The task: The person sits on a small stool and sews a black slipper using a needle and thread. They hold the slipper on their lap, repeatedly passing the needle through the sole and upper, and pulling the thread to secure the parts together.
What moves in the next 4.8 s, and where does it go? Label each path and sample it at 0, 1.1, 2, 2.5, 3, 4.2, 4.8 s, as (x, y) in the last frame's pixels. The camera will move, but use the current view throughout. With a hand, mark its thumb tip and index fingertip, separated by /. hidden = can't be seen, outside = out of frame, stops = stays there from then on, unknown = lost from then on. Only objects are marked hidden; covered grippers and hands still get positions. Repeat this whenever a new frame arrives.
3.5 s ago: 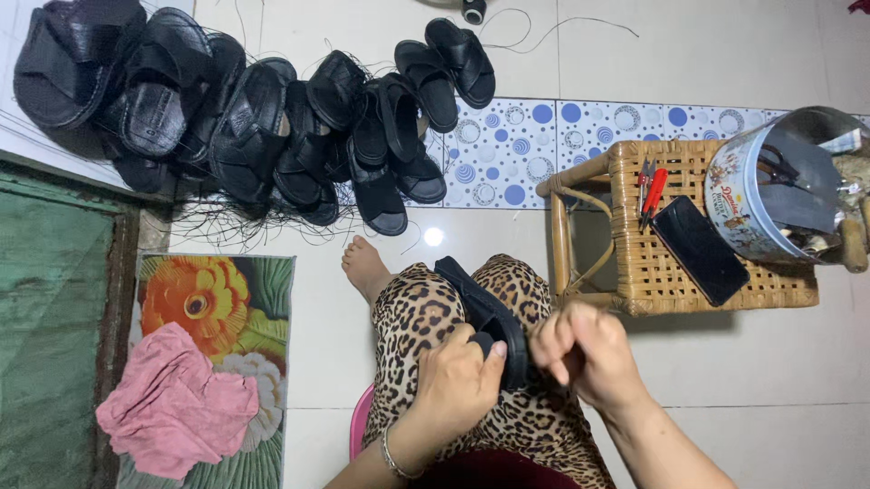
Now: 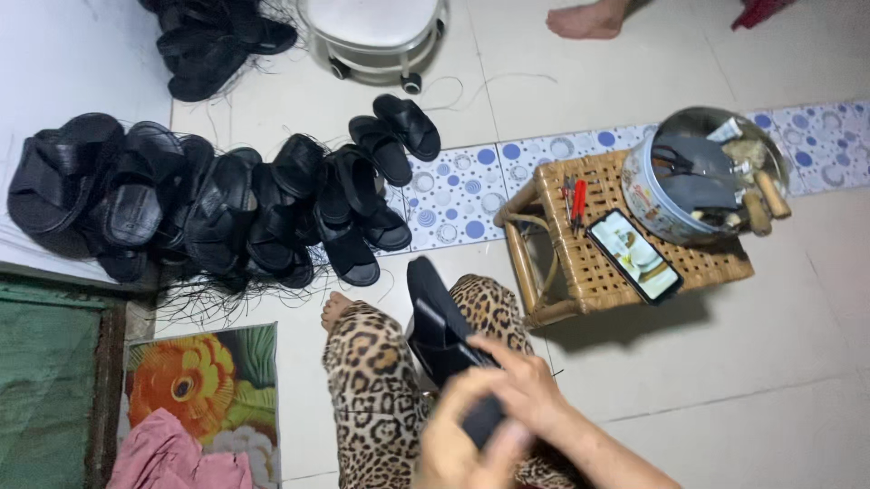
wooden-handled sewing awl: hidden hidden hidden (515, 398) (542, 397) (502, 394) (548, 417)
left hand: (498, 416)/(491, 374) (479, 415)/(459, 398) (347, 384)/(323, 372) (486, 415)/(458, 351) (490, 408)/(464, 351) (463, 400)/(474, 389) (475, 394)/(471, 358)
right hand: (476, 378)/(471, 338) (461, 364)/(453, 333) (543, 386)/(516, 350) (540, 416)/(502, 391) (554, 418)/(510, 394) (506, 408)/(501, 386) (536, 404)/(537, 416)

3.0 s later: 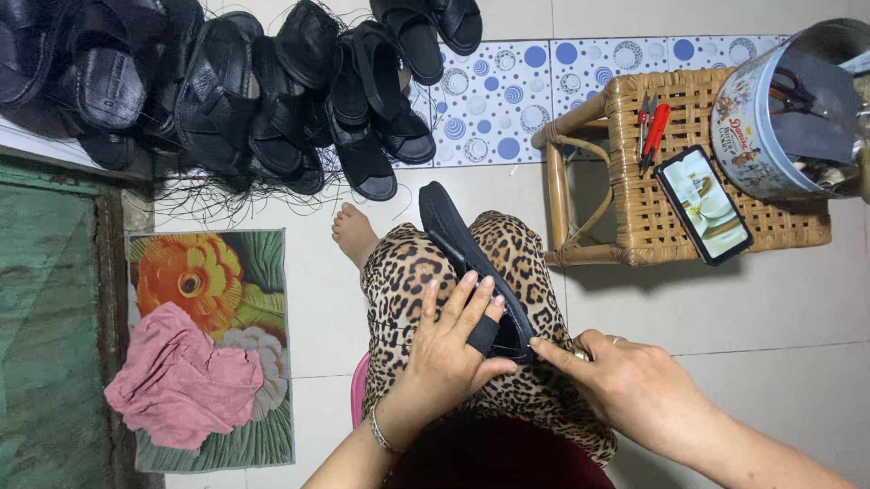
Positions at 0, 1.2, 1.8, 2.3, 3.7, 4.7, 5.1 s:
wooden-handled sewing awl: (574, 353) (537, 351) (583, 380) (585, 389) (559, 368) (536, 354) (536, 352)
black sewing thread: hidden hidden (540, 361) (516, 352) (494, 361) (420, 344) hidden
left hand: (523, 366)/(499, 301) (493, 355)/(506, 342) (508, 349)/(507, 310) (491, 347)/(457, 372) (481, 347)/(445, 367) (367, 320)/(361, 306) (513, 368)/(483, 304)
right hand: (582, 375)/(539, 346) (539, 367)/(538, 344) (572, 366)/(570, 375) (568, 376)/(567, 405) (541, 352)/(535, 367) (567, 373)/(531, 345) (569, 370)/(529, 345)

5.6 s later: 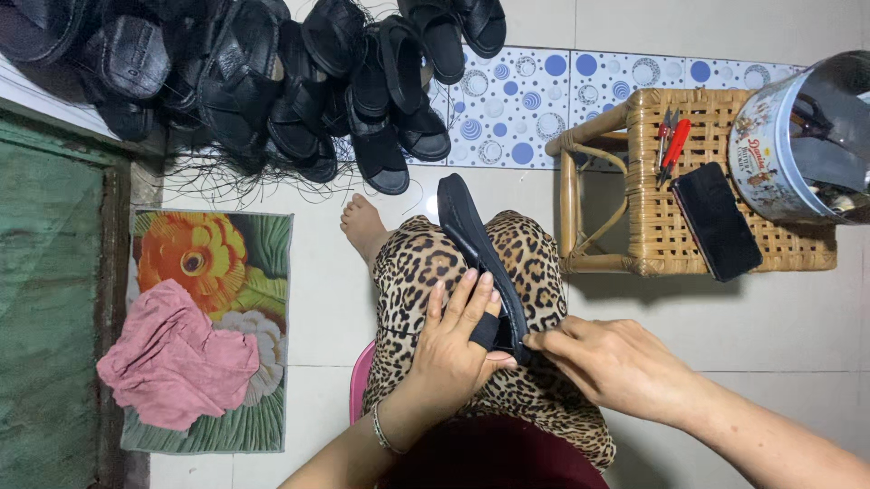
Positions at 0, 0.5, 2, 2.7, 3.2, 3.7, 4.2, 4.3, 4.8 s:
wooden-handled sewing awl: (536, 348) (541, 342) (571, 365) (547, 355) (561, 337) (608, 317) (544, 344) stops
black sewing thread: hidden hidden (515, 358) (534, 353) (520, 330) (385, 329) hidden hidden hidden
left hand: (522, 361)/(497, 299) (502, 383)/(508, 374) (464, 361)/(486, 344) (525, 396)/(523, 353) (498, 334)/(458, 353) (353, 322)/(343, 338) (520, 371)/(495, 302) (524, 372)/(500, 302) (526, 368)/(503, 302)
right hand: (552, 360)/(534, 345) (550, 358)/(543, 342) (572, 339)/(565, 341) (547, 359)/(538, 341) (554, 304)/(556, 334) (590, 338)/(574, 280) (577, 364)/(540, 337) stops

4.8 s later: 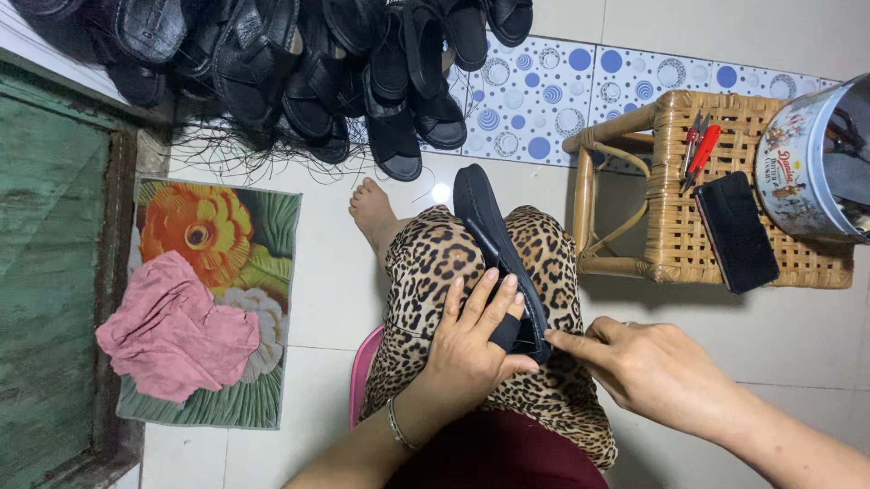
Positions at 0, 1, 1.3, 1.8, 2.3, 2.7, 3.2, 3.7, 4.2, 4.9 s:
black sewing thread: hidden hidden (526, 355) hidden hidden hidden hidden hidden (535, 377) (533, 379)
left hand: (541, 368)/(519, 300) (543, 374)/(517, 306) (525, 360)/(513, 361) (503, 384)/(499, 398) (533, 373)/(508, 382) (530, 374)/(501, 385) (499, 381)/(494, 397) (503, 372)/(488, 382) (526, 419)/(527, 414) (534, 401)/(519, 394)
right hand: (588, 362)/(552, 336) (575, 365)/(553, 344) (590, 366)/(556, 345) (592, 369)/(552, 345) (590, 365)/(554, 344) (588, 369)/(552, 345) (571, 363)/(542, 343) (556, 360)/(560, 347) (578, 372)/(553, 349) (586, 367)/(551, 348)

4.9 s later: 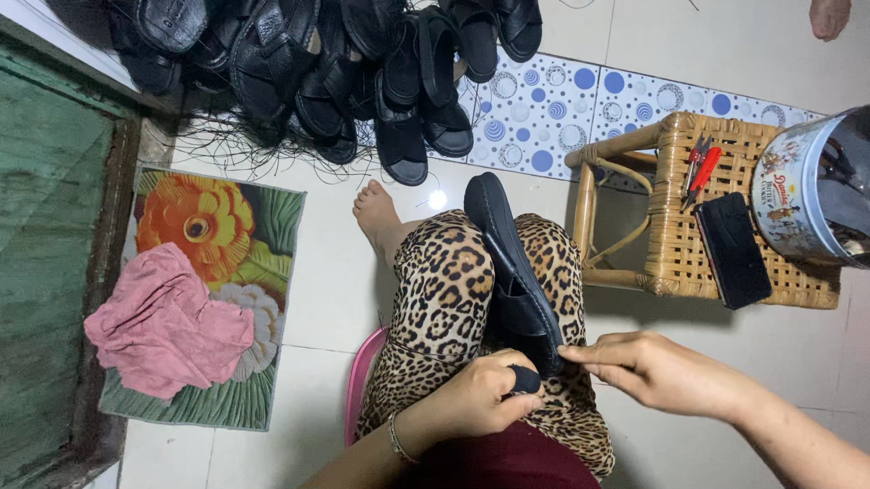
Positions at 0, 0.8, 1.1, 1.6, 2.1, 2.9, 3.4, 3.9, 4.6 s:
wooden-handled sewing awl: (571, 359) (574, 380) (663, 390) (566, 355) (565, 351) (552, 345) (569, 352) (591, 362) (628, 385)
black sewing thread: (542, 379) (537, 383) (562, 367) hidden hidden hidden (535, 370) (539, 364) (558, 349)
left hand: (541, 401)/(525, 394) (514, 385)/(513, 381) (465, 367)/(464, 373) (497, 355)/(467, 292) (542, 372)/(527, 308) (544, 376)/(523, 323) (531, 412)/(516, 409) (536, 362)/(540, 340) (516, 335)/(522, 320)
right hand: (591, 370)/(557, 351) (606, 409)/(569, 384) (658, 391)/(627, 356) (578, 375)/(553, 344) (597, 377)/(554, 342) (554, 362)/(562, 348) (566, 369)/(565, 344) (595, 385)/(567, 358) (616, 363)/(596, 361)

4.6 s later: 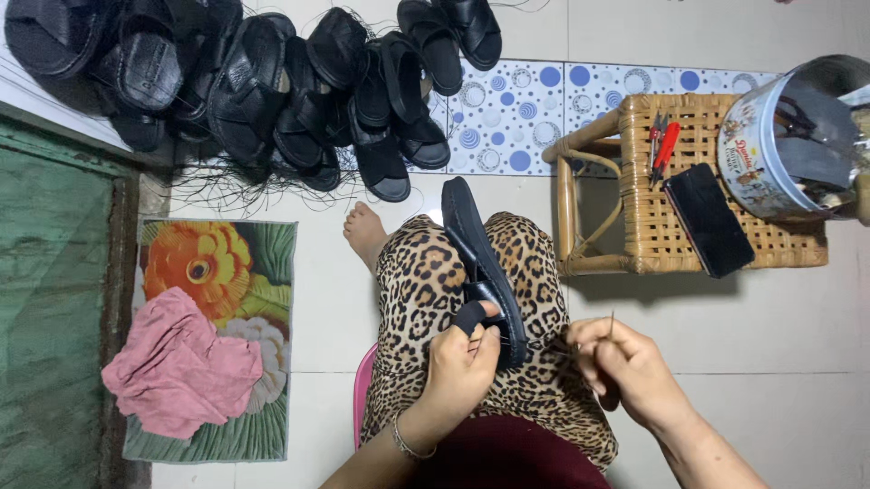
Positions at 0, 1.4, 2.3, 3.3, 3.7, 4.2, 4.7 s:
wooden-handled sewing awl: (608, 367) (797, 282) (561, 336) (540, 338) (545, 340) (530, 334) (538, 333)
black sewing thread: (536, 340) (601, 311) (523, 324) hidden hidden hidden (496, 339)
left hand: (492, 330)/(497, 315) (333, 318)/(334, 300) (496, 331)/(462, 354) (473, 338)/(444, 286) (519, 357)/(497, 295) (513, 356)/(491, 290) (478, 346)/(484, 340)
right hand: (592, 346)/(576, 348) (768, 250)/(763, 265) (555, 303)/(557, 338) (564, 357)/(531, 331) (599, 351)/(537, 331) (543, 345)/(525, 332) (541, 348)/(533, 331)

